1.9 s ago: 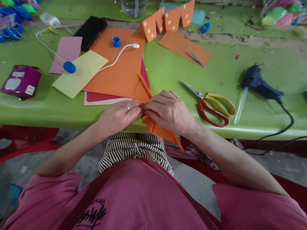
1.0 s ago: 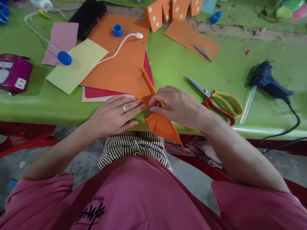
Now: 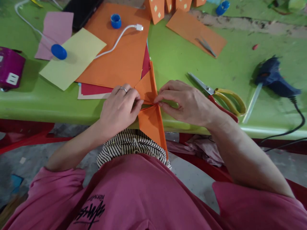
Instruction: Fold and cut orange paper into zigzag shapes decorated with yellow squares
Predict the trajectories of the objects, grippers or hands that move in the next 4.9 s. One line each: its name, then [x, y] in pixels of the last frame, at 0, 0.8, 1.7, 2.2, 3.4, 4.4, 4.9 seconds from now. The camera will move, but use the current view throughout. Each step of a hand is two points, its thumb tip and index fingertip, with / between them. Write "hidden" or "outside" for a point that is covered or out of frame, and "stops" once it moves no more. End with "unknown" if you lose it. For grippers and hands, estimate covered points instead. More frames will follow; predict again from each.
folded orange paper glasses: [151, 106] [149, 104] [148, 104] [146, 111] outside [152, 66] [160, 89]
left hand: [141, 99]/[136, 101] [137, 93]/[138, 92] [123, 105]/[143, 101] [136, 123]/[138, 108] [150, 9]/[139, 14] [107, 49]/[108, 51] [148, 102]/[156, 93]
right hand: [160, 102]/[153, 104] [152, 102]/[145, 105] [153, 102]/[145, 104] [174, 121]/[159, 107] [162, 23]/outside [180, 46]/[178, 54] [176, 102]/[165, 98]

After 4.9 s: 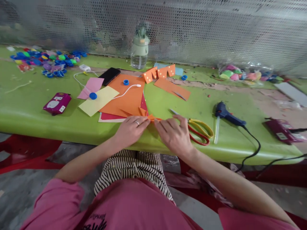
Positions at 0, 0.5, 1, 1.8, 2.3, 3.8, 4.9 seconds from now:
folded orange paper glasses: [150, 118] [152, 119] [147, 124] [147, 119] [149, 126] [148, 121] [151, 121]
left hand: [143, 125]/[149, 120] [150, 132]/[150, 123] [140, 143]/[145, 128] [138, 145]/[144, 132] [144, 150]/[148, 131] [143, 130]/[140, 132] [144, 131]/[146, 125]
right hand: [160, 125]/[154, 123] [163, 137]/[162, 126] [157, 141]/[149, 140] [146, 123]/[155, 130] [159, 133]/[157, 131] [156, 134]/[156, 135] [162, 119]/[162, 118]

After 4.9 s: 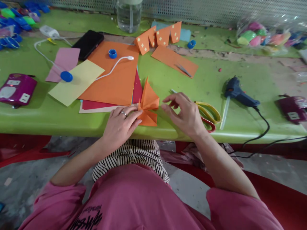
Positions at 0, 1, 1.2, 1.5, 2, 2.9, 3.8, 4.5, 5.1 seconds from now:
folded orange paper glasses: [148, 107] [154, 111] [156, 111] [155, 109] [158, 109] [157, 116] [157, 118] [152, 93] [145, 96]
left hand: [139, 120]/[141, 112] [142, 119]/[147, 104] [144, 117]/[148, 105] [145, 116]/[150, 104] [148, 117]/[152, 104] [149, 122]/[151, 104] [150, 127]/[149, 114] [147, 89]/[143, 95] [144, 89]/[139, 92]
right hand: [161, 105]/[162, 102] [154, 87]/[159, 84] [152, 91]/[156, 88] [150, 89]/[155, 80] [147, 88]/[153, 83] [152, 98]/[151, 99] [163, 109]/[153, 109] [182, 89]/[167, 92] [156, 95]/[158, 99]

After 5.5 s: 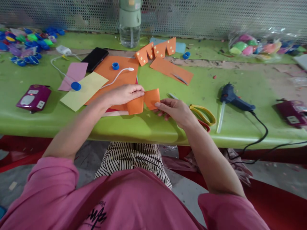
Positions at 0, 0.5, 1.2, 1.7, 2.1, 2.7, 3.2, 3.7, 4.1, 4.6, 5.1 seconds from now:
folded orange paper glasses: [144, 101] [151, 90] [147, 107] [146, 106] [146, 104] [144, 105] [145, 107] [145, 105] [144, 104] [144, 101] [145, 105]
left hand: [144, 93]/[142, 97] [145, 83]/[145, 88] [148, 100]/[145, 104] [148, 98]/[146, 100] [146, 96]/[145, 98] [148, 99]/[145, 99] [149, 101]/[146, 100] [148, 99]/[145, 99] [147, 98]/[143, 97] [147, 93]/[143, 93] [149, 99]/[147, 98]
right hand: [154, 101]/[155, 107] [136, 107]/[138, 114] [156, 99]/[156, 100] [154, 99]/[156, 102] [151, 106]/[155, 109] [153, 97]/[155, 106] [153, 98]/[157, 103] [155, 93]/[165, 107] [152, 102]/[163, 112] [152, 107]/[156, 116] [158, 97]/[162, 94]

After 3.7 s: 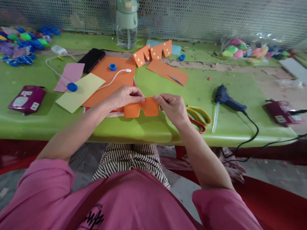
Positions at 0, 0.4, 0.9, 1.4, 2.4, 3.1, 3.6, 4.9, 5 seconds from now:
folded orange paper glasses: [142, 106] [142, 104] [142, 101] [143, 105] [155, 103] [146, 91] [147, 109] [147, 107] [148, 110]
left hand: [145, 100]/[142, 99] [144, 98]/[141, 97] [144, 94]/[140, 94] [147, 99]/[144, 99] [144, 96]/[141, 93] [141, 96]/[144, 89] [139, 120]/[144, 109] [139, 117]/[144, 117] [143, 118]/[146, 114]
right hand: [153, 94]/[163, 108] [150, 102]/[160, 112] [150, 108]/[154, 116] [156, 98]/[159, 95] [152, 93]/[153, 96] [155, 92]/[151, 91] [154, 116]/[150, 110] [150, 118]/[160, 119] [159, 112]/[165, 114]

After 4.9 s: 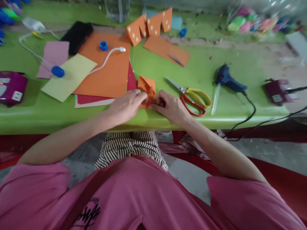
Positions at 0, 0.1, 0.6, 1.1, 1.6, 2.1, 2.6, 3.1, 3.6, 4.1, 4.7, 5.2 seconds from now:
folded orange paper glasses: [147, 91] [148, 94] [154, 80] [150, 74] [154, 61] [155, 56] stops
large orange paper sheet: [105, 66] [105, 66] [105, 66] [105, 66] [105, 66] [105, 66] [105, 66] [105, 66] [105, 66] [105, 66] [105, 59] [99, 29]
left hand: [138, 103]/[143, 103] [142, 105]/[145, 100] [137, 74]/[140, 71] [134, 71]/[132, 58] [141, 57]/[139, 57] [92, 27]/[94, 25] [45, 60]/[48, 60] [80, 79]/[83, 80] [93, 87]/[94, 81] [106, 96]/[105, 83] [108, 96]/[107, 82] [86, 70]/[88, 76]
right hand: [150, 103]/[160, 105] [160, 96]/[166, 98] [162, 91]/[178, 55] [158, 71]/[159, 68] [160, 56]/[166, 58] [186, 57]/[182, 58] [142, 104]/[138, 108] [166, 95]/[170, 106] [163, 94]/[163, 96] [135, 91]/[137, 86] [132, 90]/[127, 90] [134, 87]/[135, 79]

